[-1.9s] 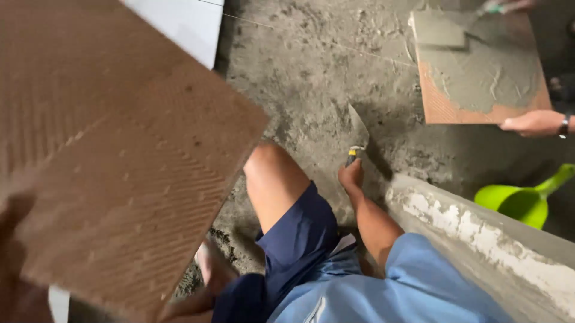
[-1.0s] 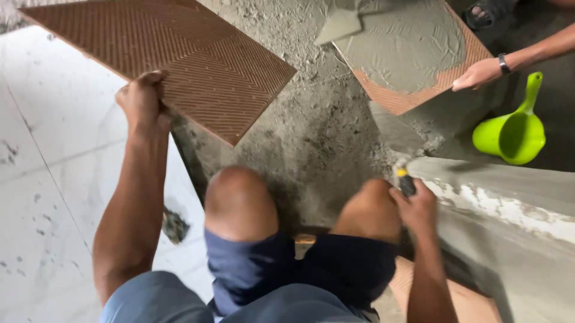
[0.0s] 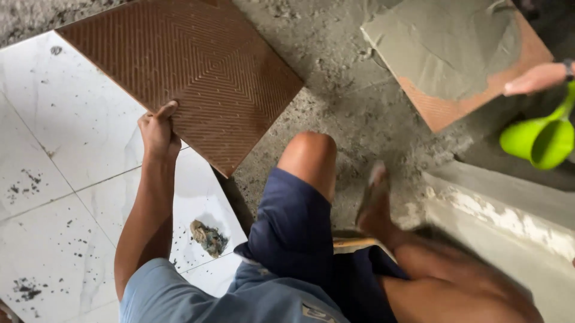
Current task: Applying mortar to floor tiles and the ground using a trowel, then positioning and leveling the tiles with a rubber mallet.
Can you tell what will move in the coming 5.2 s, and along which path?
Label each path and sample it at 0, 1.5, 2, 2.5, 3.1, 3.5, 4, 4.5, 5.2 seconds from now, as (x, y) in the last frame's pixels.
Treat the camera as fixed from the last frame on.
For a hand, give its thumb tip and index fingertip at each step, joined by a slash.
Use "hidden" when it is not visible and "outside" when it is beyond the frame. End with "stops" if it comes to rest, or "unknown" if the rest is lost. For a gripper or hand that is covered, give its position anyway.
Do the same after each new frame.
square tile with ribbed brown back: (193, 70) (219, 55) (208, 74) (201, 88) (196, 82) (198, 78) (200, 88) (205, 90) (212, 87)
trowel with yellow and black handle: hidden outside outside outside outside (263, 75) (249, 104) (274, 88) outside
left hand: (175, 102)/(173, 108) (178, 114)/(165, 76) unknown
right hand: (373, 186)/(357, 182) (389, 11)/(386, 13) outside outside outside (280, 101)/(276, 87) (270, 123)/(266, 114) (298, 106)/(292, 102) outside

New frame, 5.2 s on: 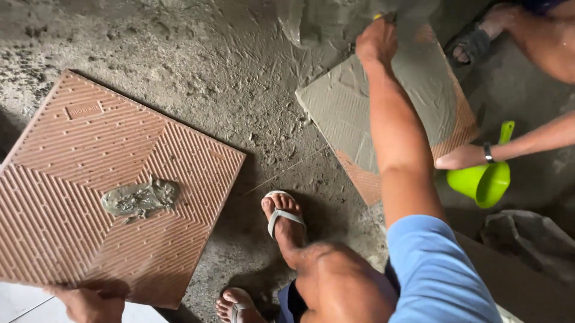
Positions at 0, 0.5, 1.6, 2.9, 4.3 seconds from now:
square tile with ribbed brown back: (112, 190) (106, 196) (110, 217) (72, 244) (69, 243)
trowel with yellow and black handle: (379, 16) (320, 27) (144, 196) (107, 203) (188, 180)
left hand: (51, 280)/(59, 293) (105, 303)/(33, 294) (41, 298)/(98, 274) (19, 318)/(90, 275) (11, 313)/(77, 283)
right hand: (365, 34)/(371, 30) (324, 33)/(319, 38) (185, 216)/(165, 198) (128, 196)/(134, 197) (215, 169)/(218, 175)

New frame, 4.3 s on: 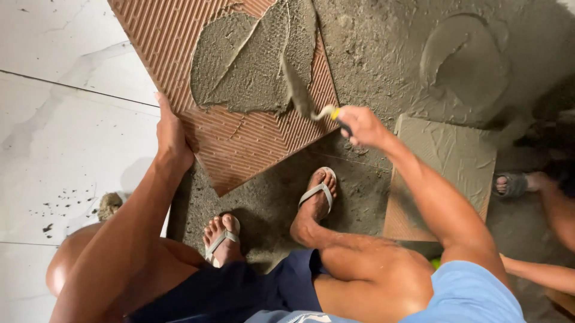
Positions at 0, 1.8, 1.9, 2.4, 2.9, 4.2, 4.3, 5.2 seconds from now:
square tile with ribbed brown back: (232, 72) (235, 82) (235, 82) (231, 88) (245, 91) (243, 108) (240, 110) (248, 115)
trowel with yellow and black handle: (313, 106) (309, 14) (313, 23) (323, 121) (317, 121) (315, 192) (313, 180) (292, 221)
left hand: (161, 81)/(195, 106) (164, 96)/(182, 112) (163, 96)/(184, 115) (157, 103)/(176, 124) (161, 94)/(193, 117) (161, 104)/(197, 112) (164, 104)/(204, 114) (174, 104)/(209, 113)
right hand: (343, 114)/(336, 121) (333, 19)/(348, 20) (335, 22)/(351, 28) (348, 129)/(358, 133) (339, 142)/(345, 148) (298, 225)/(310, 218) (288, 206)/(307, 201) (284, 228)/(295, 222)

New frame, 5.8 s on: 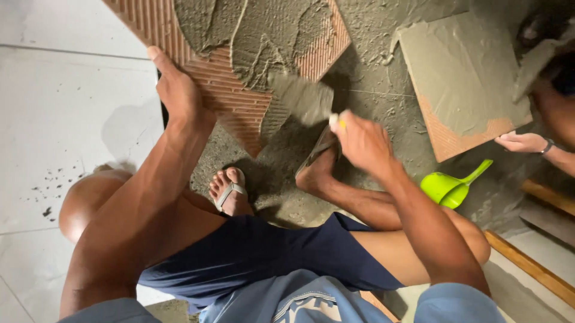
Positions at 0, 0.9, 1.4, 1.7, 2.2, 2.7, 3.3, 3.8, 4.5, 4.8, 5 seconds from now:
square tile with ribbed brown back: (238, 47) (228, 15) (219, 7) (219, 11) (210, 14) outside outside outside (224, 13) stops
trowel with yellow and black handle: (314, 106) (324, 52) (307, 8) outside outside (291, 31) (440, 19) outside outside outside outside
left hand: (151, 54)/(189, 54) (150, 45)/(173, 70) (150, 40)/(175, 68) (144, 55)/(186, 61) (130, 34)/(168, 67) (143, 40)/(168, 68) (182, 25)/(197, 14) (162, 40)/(194, 42) (131, 34)/(174, 54) (122, 37)/(177, 51) (119, 41)/(176, 57)
right hand: (335, 126)/(348, 129) (350, 48)/(347, 63) outside/(322, 32) outside outside/(290, 2) (319, 45)/(327, 54) (431, 29)/(431, 26) outside (351, 12)/outside (262, 16)/outside (256, 4)/outside

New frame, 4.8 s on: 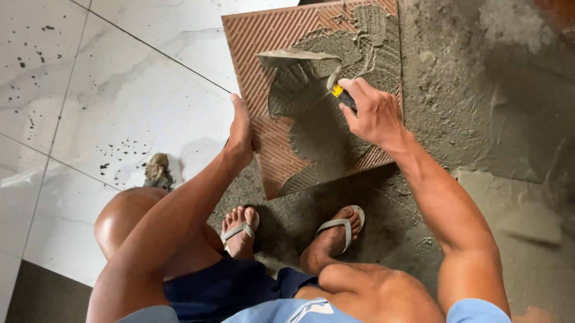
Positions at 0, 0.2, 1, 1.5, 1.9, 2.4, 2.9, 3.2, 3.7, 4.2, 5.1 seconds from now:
trowel with yellow and black handle: (322, 67) (323, 58) (337, 57) (382, 60) (378, 75) (395, 55) (395, 56) (392, 55) (379, 62) (354, 61) (291, 68)
left hand: (237, 80)/(267, 103) (235, 81)/(264, 107) (236, 80)/(268, 118) (238, 95)/(268, 108) (240, 95)/(271, 114) (241, 96)/(268, 108) (244, 96)/(272, 108) (243, 96)/(268, 107) (246, 96)/(273, 109) (243, 91)/(263, 121) (237, 95)/(255, 105)
right hand: (341, 109)/(340, 87) (341, 99)/(341, 81) (357, 80)/(358, 83) (405, 75)/(395, 86) (406, 90)/(399, 106) (420, 60)/(408, 75) (421, 61)/(403, 76) (418, 62)/(402, 77) (403, 76)/(392, 89) (385, 68)/(374, 84) (326, 71)/(323, 94)

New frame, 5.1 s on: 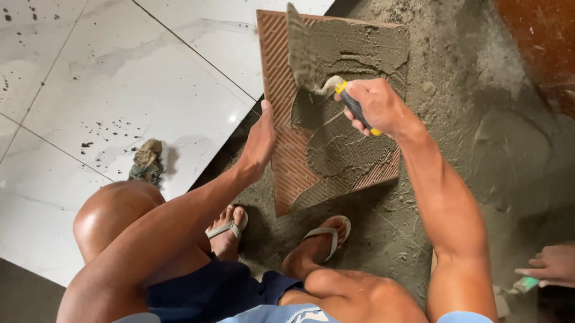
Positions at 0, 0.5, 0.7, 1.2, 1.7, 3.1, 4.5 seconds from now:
square tile with ribbed brown back: (331, 109) (322, 111) (318, 113) (324, 100) (346, 105) (334, 130) (332, 130)
trowel with yellow and black handle: (316, 76) (312, 93) (317, 110) (354, 142) (518, 196) (334, 193) (319, 197)
left hand: (269, 94)/(274, 107) (253, 88)/(275, 103) (253, 94)/(272, 109) (249, 93)/(282, 106) (278, 104)/(293, 108) (252, 104)/(295, 117) (253, 98)/(295, 119)
right hand: (350, 85)/(343, 106) (341, 106)/(344, 137) (346, 120)/(347, 151) (374, 172)/(371, 168) (505, 204)/(500, 209) (326, 242)/(340, 219) (334, 230)/(332, 223)

